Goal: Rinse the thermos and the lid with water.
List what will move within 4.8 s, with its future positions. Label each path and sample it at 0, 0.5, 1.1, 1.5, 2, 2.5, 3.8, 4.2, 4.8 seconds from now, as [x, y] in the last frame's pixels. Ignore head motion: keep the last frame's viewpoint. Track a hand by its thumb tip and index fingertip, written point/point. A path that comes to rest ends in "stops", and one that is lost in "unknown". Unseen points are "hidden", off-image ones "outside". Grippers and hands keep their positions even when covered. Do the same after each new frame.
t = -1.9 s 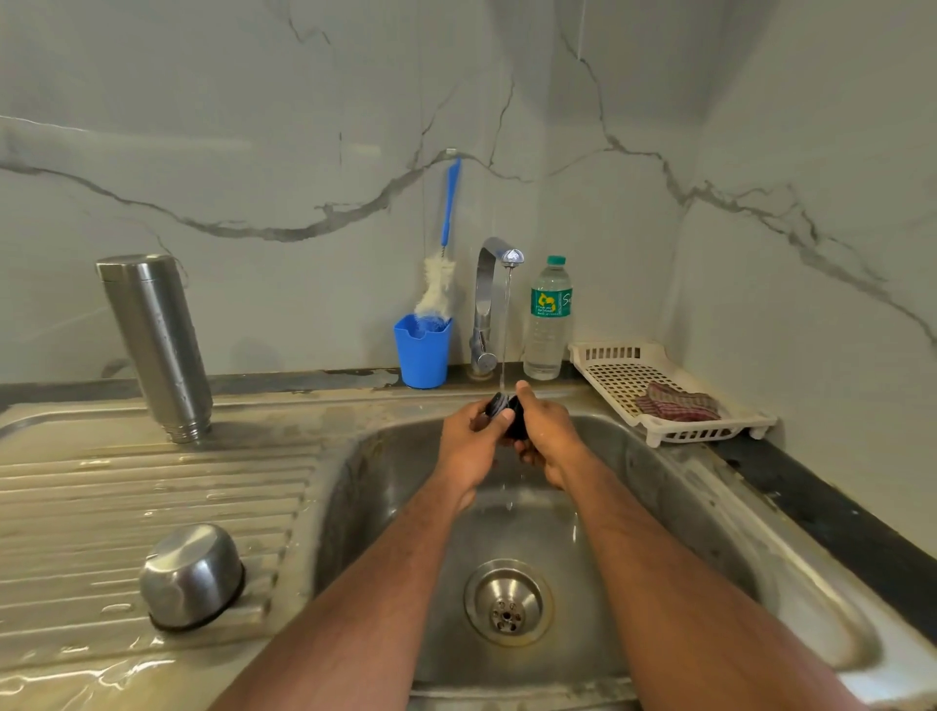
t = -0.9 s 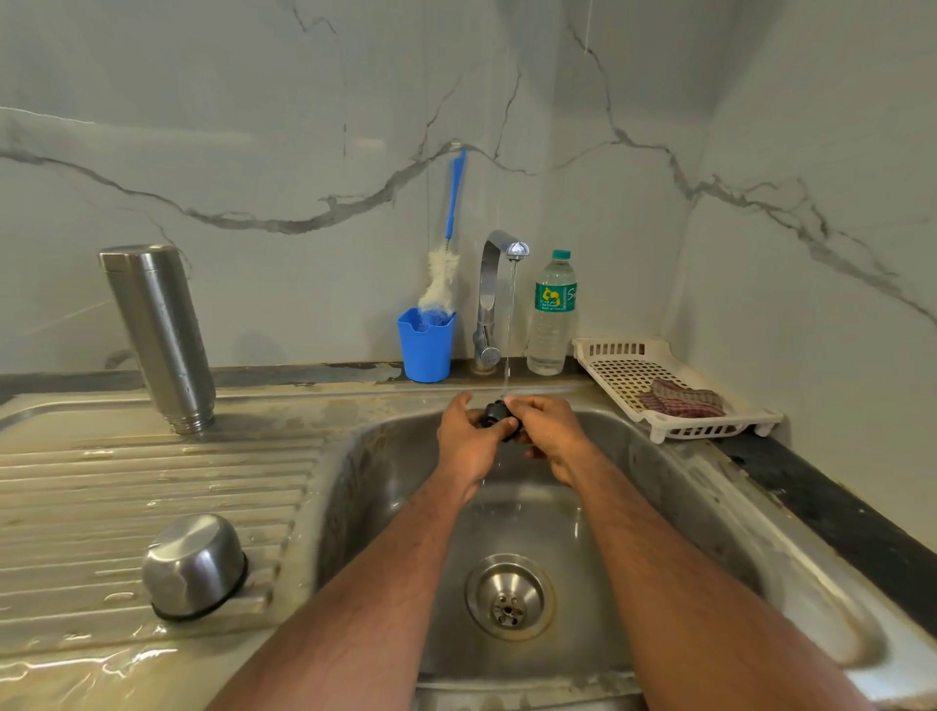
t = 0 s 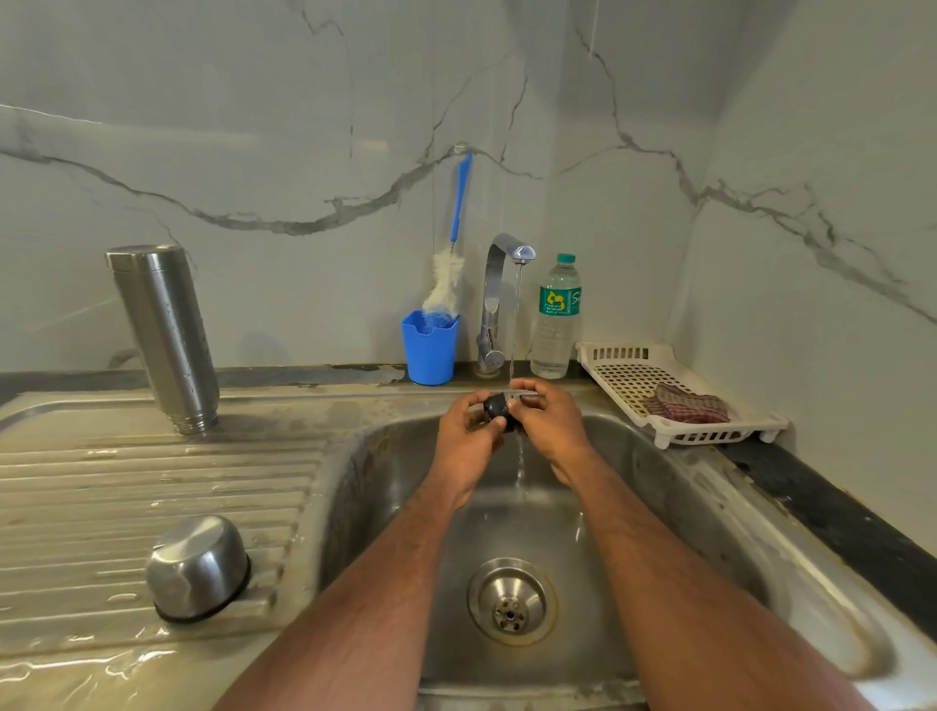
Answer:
black thermos stopper: [501, 409] [509, 420] [517, 431] [504, 424] [497, 415] [504, 419] [486, 403] [497, 413] [499, 407]
left hand: [500, 423]/[494, 397] [501, 425]/[503, 409] [517, 452]/[508, 426] [491, 422]/[507, 420] [472, 408]/[507, 419] [501, 402]/[494, 411] [500, 410]/[496, 385] [513, 426]/[502, 393] [513, 424]/[503, 393]
right hand: [510, 403]/[508, 382] [514, 421]/[516, 391] [524, 436]/[514, 402] [519, 425]/[509, 395] [518, 429]/[510, 399] [514, 408]/[508, 401] [496, 390]/[487, 383] [505, 402]/[492, 395] [508, 390]/[502, 396]

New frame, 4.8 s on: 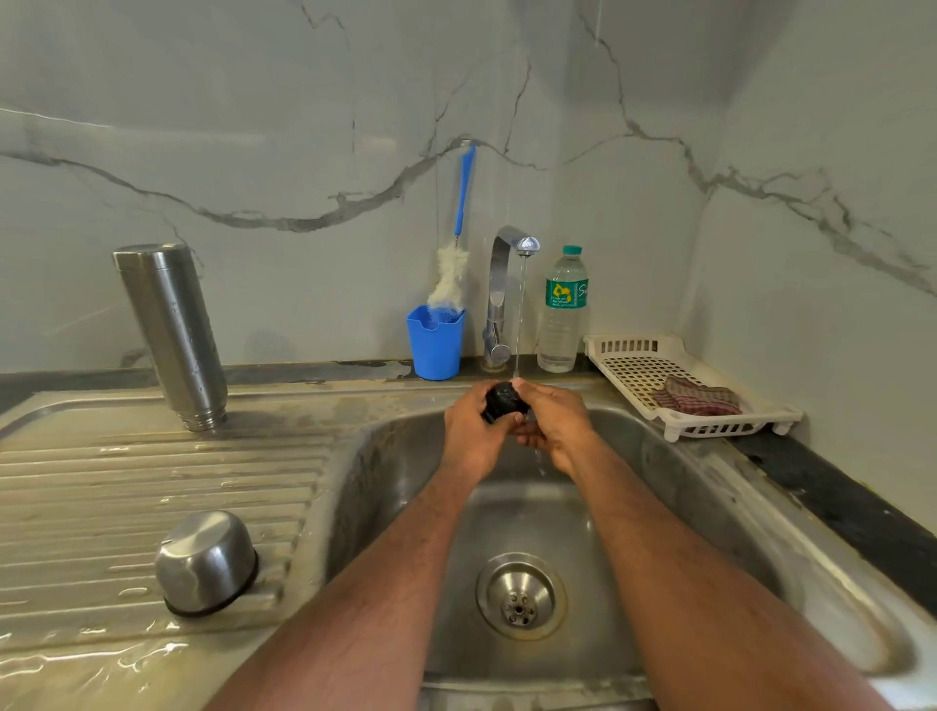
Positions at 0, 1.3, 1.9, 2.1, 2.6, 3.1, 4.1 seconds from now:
left hand: [519, 418]/[509, 387] [503, 388]/[514, 390] [514, 405]/[514, 392] [513, 398]/[522, 395] [510, 404]/[508, 383] [502, 383]/[504, 391] [520, 410]/[514, 374]
right hand: [514, 384]/[508, 390] [517, 380]/[495, 371] [518, 374]/[512, 373] [520, 380]/[509, 362] [525, 382]/[502, 387] [512, 384]/[498, 400] [523, 370]/[498, 394]

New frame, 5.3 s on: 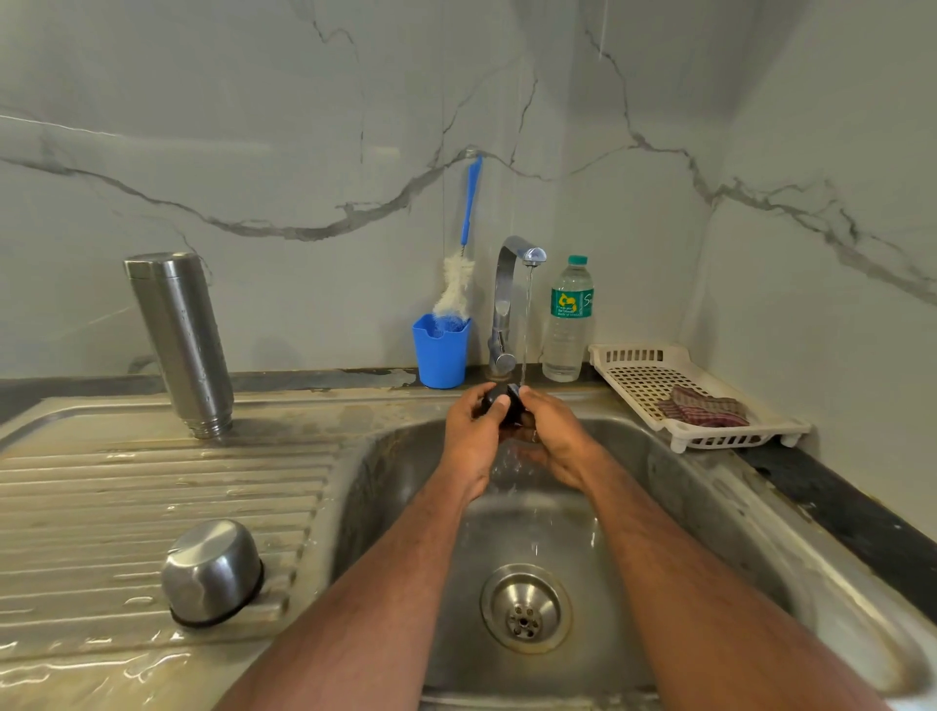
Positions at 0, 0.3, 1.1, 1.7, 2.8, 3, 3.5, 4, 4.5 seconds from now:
black thermos stopper: [505, 405] [513, 412] [518, 408] [512, 415] [513, 405] [510, 404] [524, 422] [499, 419] [468, 444]
left hand: [503, 401]/[502, 387] [490, 401]/[518, 408] [512, 391]/[526, 391] [505, 411]/[522, 400] [521, 422]/[512, 383] [517, 413]/[514, 391] [517, 460]/[515, 429] [450, 442]/[444, 440] [401, 429]/[391, 428]
right hand: [522, 392]/[501, 398] [520, 395]/[503, 389] [519, 383]/[511, 384] [521, 390]/[506, 396] [524, 381]/[508, 383] [506, 389]/[502, 384] [507, 418]/[515, 412] [475, 427]/[505, 404] [449, 461]/[456, 430]

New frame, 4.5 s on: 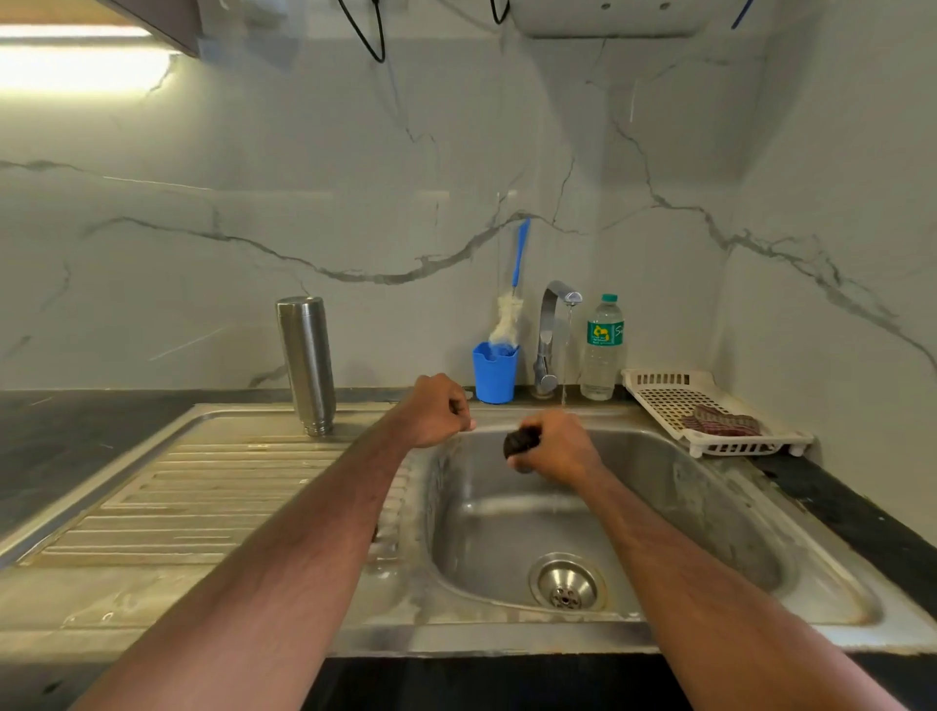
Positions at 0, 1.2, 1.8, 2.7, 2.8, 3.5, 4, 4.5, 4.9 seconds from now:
black thermos stopper: [521, 443] [363, 415] stops
steel cup-shaped thermos lid: [346, 517] [346, 517] [344, 516] [559, 423] [556, 420] [552, 411] [560, 415] stops
left hand: [471, 428]/[464, 426] [312, 443]/[299, 455] [320, 464]/[320, 479] [578, 437]/[549, 415] [570, 428]/[556, 417] [541, 413]/[553, 418] [550, 404]/[565, 419] [569, 416]/[566, 412] [573, 434]/[566, 396]
right hand: [507, 454]/[512, 431] [351, 431]/[370, 397] [340, 531]/[335, 481] [572, 411]/[562, 412] [570, 411]/[559, 408] [550, 417]/[546, 391] [558, 407]/[551, 386] [568, 408]/[551, 399] [569, 398]/[557, 395]

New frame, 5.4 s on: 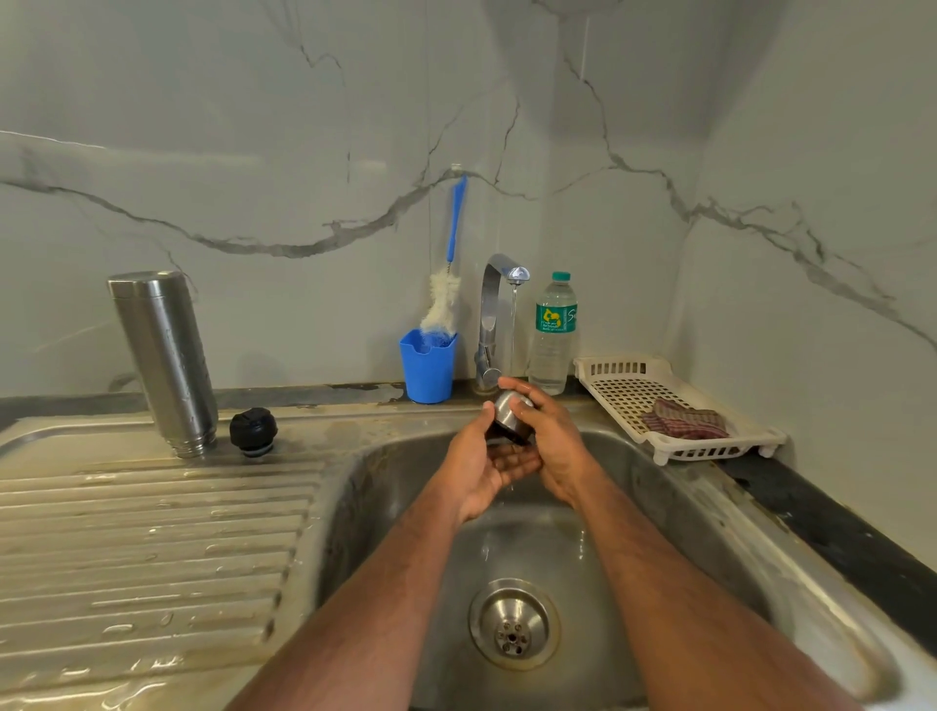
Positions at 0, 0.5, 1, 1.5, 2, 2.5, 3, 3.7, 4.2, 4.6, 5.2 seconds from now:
steel cup-shaped thermos lid: [512, 415] [501, 409] [504, 417] [490, 415] [498, 427] [497, 425] [495, 431] [507, 466] [499, 462] [485, 450] [492, 449]
left hand: [497, 406]/[520, 420] [480, 403]/[500, 410] [496, 404]/[505, 413] [466, 409]/[497, 416] [497, 405]/[503, 430] [526, 436]/[506, 410] [526, 449]/[510, 412] [503, 514]/[487, 470] [518, 495]/[504, 467] [509, 474]/[500, 443] [507, 484]/[502, 441]
right hand: [511, 401]/[498, 381] [509, 405]/[499, 378] [516, 398]/[503, 389] [495, 417]/[489, 388] [520, 393]/[501, 381] [522, 401]/[505, 429] [498, 396]/[489, 398] [488, 469]/[513, 454] [483, 460]/[499, 440] [472, 436]/[470, 455] [479, 460]/[506, 426]

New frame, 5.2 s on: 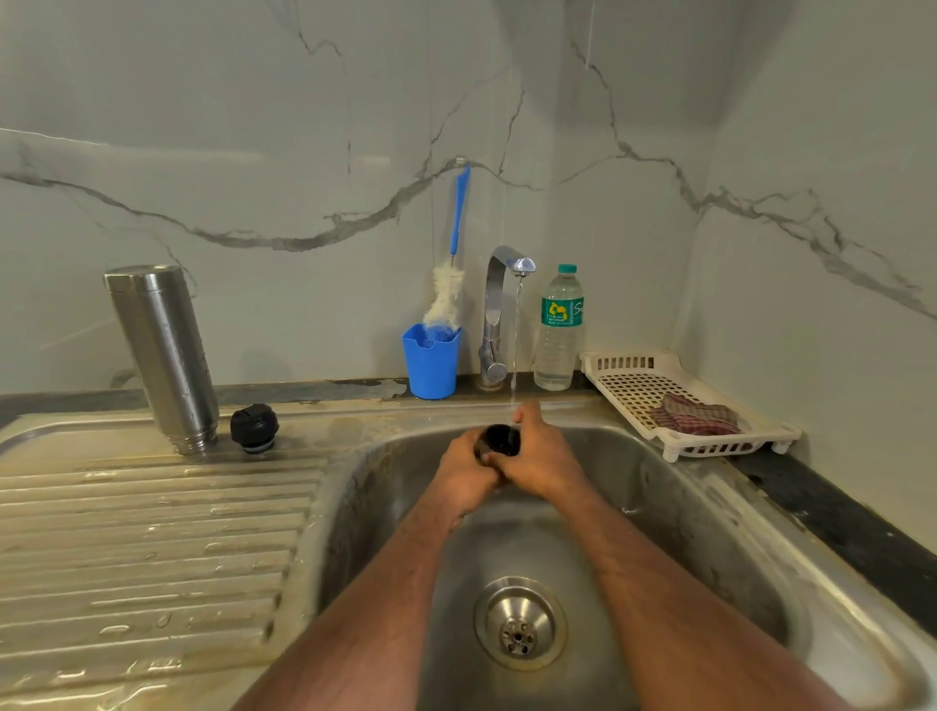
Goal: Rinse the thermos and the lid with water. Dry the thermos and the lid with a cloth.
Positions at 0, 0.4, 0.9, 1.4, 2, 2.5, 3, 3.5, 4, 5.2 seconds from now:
steel cup-shaped thermos lid: [498, 446] [508, 467] [502, 455] [503, 439] [516, 437] [532, 428] [509, 420] [362, 436] [305, 429] [344, 429]
left hand: [513, 481]/[507, 438] [493, 500]/[497, 481] [486, 450]/[506, 457] [518, 451]/[492, 408] [480, 460]/[487, 413] [494, 381]/[493, 341] [439, 420]/[459, 419] [222, 459]/[258, 463] [188, 458]/[210, 467] [619, 431]/[635, 440]
right hand: [484, 456]/[512, 422] [493, 472]/[518, 448] [510, 430]/[499, 431] [527, 432]/[502, 456] [492, 453]/[516, 420] [509, 454]/[532, 412] [489, 433]/[519, 400] [350, 468]/[371, 402] [300, 445]/[323, 412] [680, 416]/[705, 410]

